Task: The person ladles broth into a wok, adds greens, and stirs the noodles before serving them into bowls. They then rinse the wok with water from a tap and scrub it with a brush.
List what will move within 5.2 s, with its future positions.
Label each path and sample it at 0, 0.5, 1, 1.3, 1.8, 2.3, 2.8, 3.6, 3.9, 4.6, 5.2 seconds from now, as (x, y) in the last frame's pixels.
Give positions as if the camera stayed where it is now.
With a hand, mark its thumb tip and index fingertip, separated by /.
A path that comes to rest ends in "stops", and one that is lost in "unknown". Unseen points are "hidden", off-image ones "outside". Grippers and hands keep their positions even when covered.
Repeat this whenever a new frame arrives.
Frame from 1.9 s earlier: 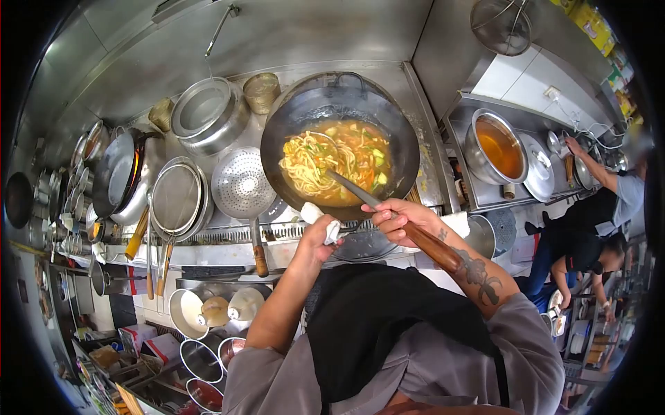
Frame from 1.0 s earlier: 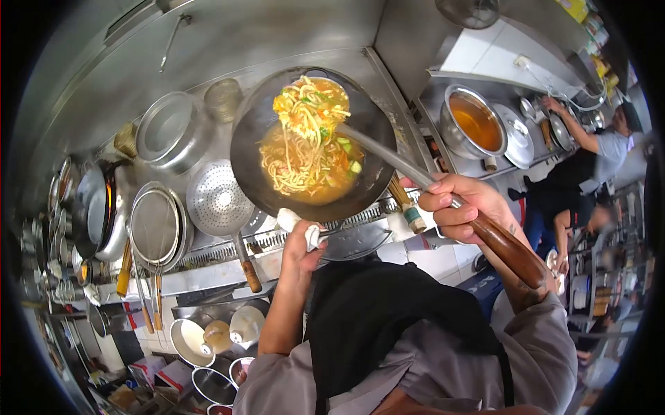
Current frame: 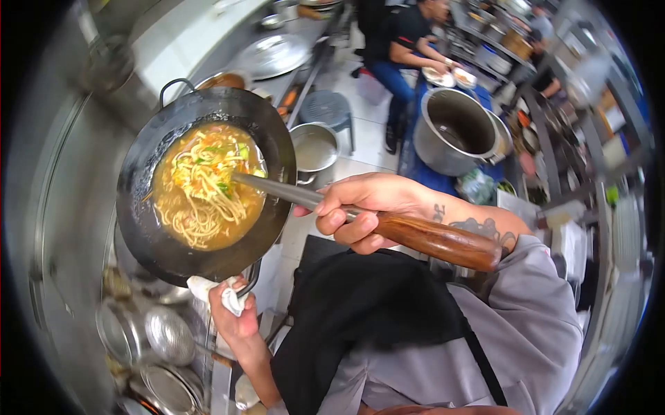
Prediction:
black wok: (206, 187) (413, 111) (505, 161) (516, 185) (517, 209) (524, 221) (522, 220) (526, 225) (539, 233) (563, 255) (569, 266)
steel ladle with wooden handle: (327, 203) (579, 244) (555, 276) (556, 285) (557, 298) (574, 313) (584, 308) (598, 318) (593, 341) (565, 374) (547, 376)
white cloth: (216, 292) (333, 267) (431, 188) (452, 196) (465, 216) (475, 232) (472, 228) (483, 229) (495, 240) (523, 265) (534, 273)
left hand: (220, 284)/(221, 273) (347, 257)/(352, 244) (441, 189)/(443, 195) (461, 201)/(461, 204) (472, 222)/(471, 224) (482, 236)/(481, 238) (477, 235)/(478, 238) (488, 236)/(487, 237) (500, 244)/(499, 247) (528, 269)/(527, 268) (537, 276)/(536, 276)
right hand: (326, 210)/(313, 213) (582, 248)/(563, 244) (555, 275)/(544, 263) (557, 288)/(548, 277) (559, 303)/(552, 295) (575, 321)/(569, 310) (584, 322)/(581, 309) (598, 338)/(597, 322) (592, 357)/(592, 343) (563, 382)/(561, 375) (540, 386)/(538, 382)

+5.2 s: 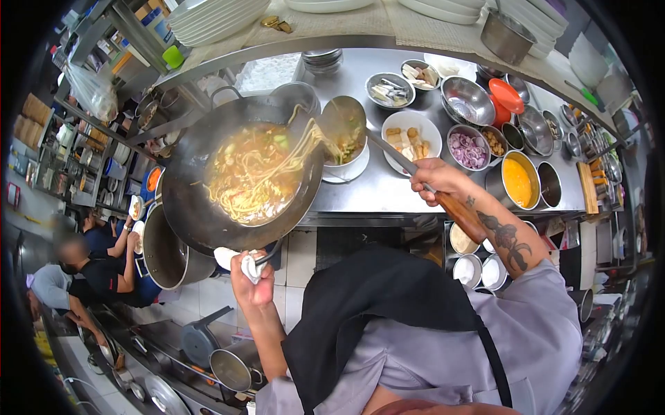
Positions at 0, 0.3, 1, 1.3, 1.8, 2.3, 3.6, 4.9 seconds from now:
black wok: (243, 174) (243, 172) (237, 173) (239, 174) (238, 175) (225, 193) (207, 230) (290, 161)
steel ladle with wooden handle: (405, 164) (401, 152) (410, 122) (413, 97) (423, 90) (335, 158) (238, 297) (406, 204)
white cloth: (239, 262) (239, 257) (236, 254) (236, 255) (236, 256) (228, 270) (208, 290) (262, 243)
left hand: (244, 252)/(245, 250) (242, 248)/(245, 245) (239, 244)/(243, 245) (241, 244)/(245, 246) (240, 245)/(244, 247) (232, 261)/(235, 261) (214, 285)/(216, 287) (272, 238)/(274, 238)
right hand: (414, 181)/(410, 179) (425, 189)/(421, 168) (473, 132)/(439, 115) (485, 109)/(446, 87) (487, 99)/(447, 78) (394, 171)/(363, 151) (247, 301)/(238, 302) (415, 221)/(403, 217)

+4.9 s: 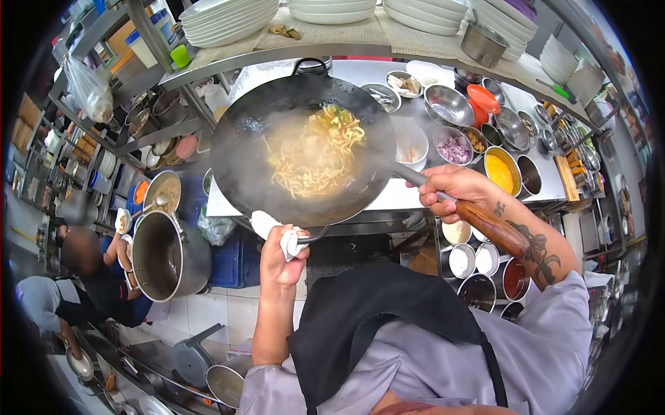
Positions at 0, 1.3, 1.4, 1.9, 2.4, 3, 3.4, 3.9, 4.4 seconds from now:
black wok: (303, 150) (227, 198) (225, 198) (226, 195) (221, 193) (224, 193) (222, 194) (240, 193) (280, 152)
steel ladle with wooden handle: (416, 177) (279, 236) (279, 242) (303, 219) (374, 171) (392, 176) (333, 178) (323, 251) (416, 189)
white cloth: (276, 231) (221, 266) (221, 267) (219, 268) (213, 270) (216, 270) (218, 267) (232, 267) (257, 235)
left hand: (286, 225)/(288, 225) (229, 261)/(232, 261) (230, 261)/(231, 261) (226, 261)/(228, 262) (218, 262)/(221, 264) (221, 260)/(225, 262) (222, 258)/(226, 258) (239, 260)/(242, 261) (265, 228)/(267, 230)
right hand: (426, 190)/(414, 189) (303, 270)/(294, 244) (298, 275)/(290, 255) (321, 235)/(313, 234) (383, 188)/(375, 187) (408, 198)/(394, 192) (352, 216)/(351, 191) (336, 254)/(319, 258) (433, 191)/(415, 197)

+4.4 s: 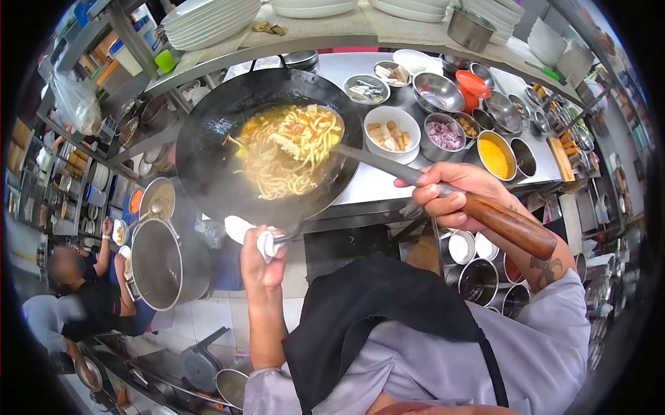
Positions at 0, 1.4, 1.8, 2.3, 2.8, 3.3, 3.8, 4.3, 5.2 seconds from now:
black wok: (270, 148) (322, 111) (325, 108) (326, 109) (323, 108) (325, 112) (312, 113) (311, 114) (244, 166)
steel ladle with wooden handle: (410, 175) (469, 155) (465, 153) (466, 124) (459, 108) (411, 163) (452, 137) (467, 120) (422, 122)
white cloth: (253, 234) (294, 191) (298, 186) (299, 184) (298, 182) (305, 183) (292, 189) (290, 188) (243, 257)
left hand: (260, 226)/(262, 229) (298, 180)/(302, 184) (301, 176)/(305, 180) (304, 175)/(307, 180) (304, 172)/(308, 177) (311, 175)/(316, 177) (300, 180)/(302, 181) (296, 179)/(299, 183) (244, 243)/(250, 244)
right hand: (428, 176)/(410, 184) (476, 162)/(466, 160) (480, 183)/(474, 162) (505, 163)/(495, 133) (501, 145)/(488, 118) (417, 164)/(404, 169) (462, 138)/(450, 144) (479, 120)/(464, 127) (429, 121)/(412, 128)

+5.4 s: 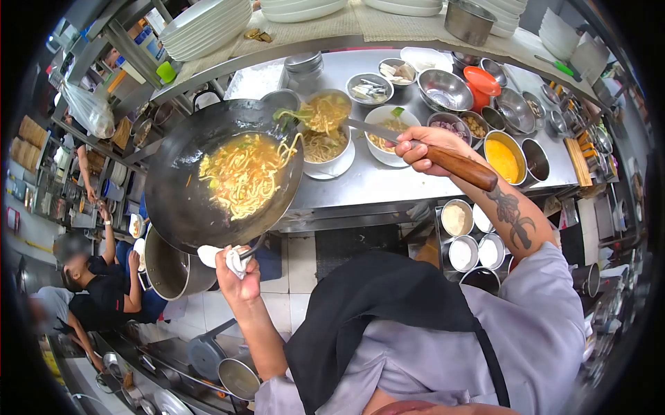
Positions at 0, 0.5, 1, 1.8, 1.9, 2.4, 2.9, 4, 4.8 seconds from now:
black wok: (224, 176) (225, 169) (225, 170) (218, 172) (219, 171) (222, 171) (219, 173) (208, 182) (206, 190)
steel ladle with wooden handle: (397, 138) (386, 150) (386, 145) (395, 105) (401, 100) (382, 122) (382, 108) (295, 142) (260, 245)
white cloth: (223, 257) (220, 254) (221, 250) (221, 238) (222, 238) (220, 239) (219, 239) (213, 250) (218, 252)
left hand: (223, 246)/(230, 246) (218, 243)/(227, 240) (221, 238)/(229, 236) (223, 227)/(227, 230) (225, 226)/(228, 228) (225, 228)/(227, 229) (224, 228)/(226, 228) (218, 240)/(222, 241) (224, 243)/(227, 244)
right hand: (402, 136)/(391, 142) (391, 165)/(391, 167) (399, 175)/(390, 158) (461, 115)/(419, 96) (463, 110)/(421, 90) (437, 134)/(397, 113) (440, 115)/(396, 98) (329, 172)/(320, 147) (273, 268)/(273, 267)

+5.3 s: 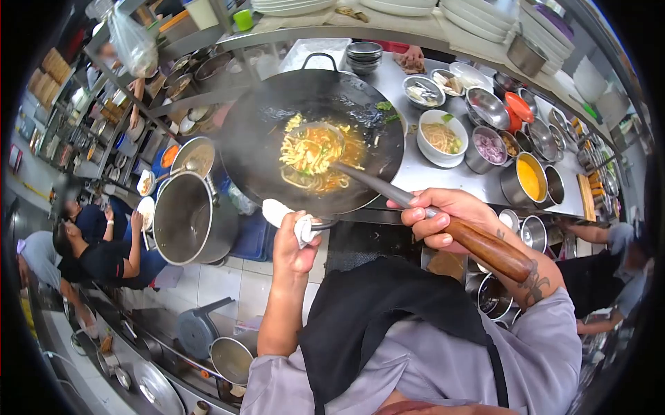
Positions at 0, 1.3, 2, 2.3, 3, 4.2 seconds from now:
black wok: (313, 143) (397, 99) (405, 99) (407, 97) (406, 100) (391, 99)
steel ladle with wooden handle: (397, 195) (510, 160) (511, 137) (508, 132) (537, 134) (525, 148)
white cloth: (290, 220) (361, 161) (372, 159) (375, 157) (374, 156) (360, 157)
left hand: (300, 212)/(302, 214) (367, 153)/(371, 157) (378, 151)/(381, 157) (382, 149)/(384, 155) (382, 148)/(384, 152) (369, 149)/(371, 153)
right hand: (419, 199)/(403, 206) (518, 177)/(513, 173) (536, 177)/(531, 153) (534, 158)/(522, 136) (564, 163)/(552, 138) (536, 157)/(525, 155)

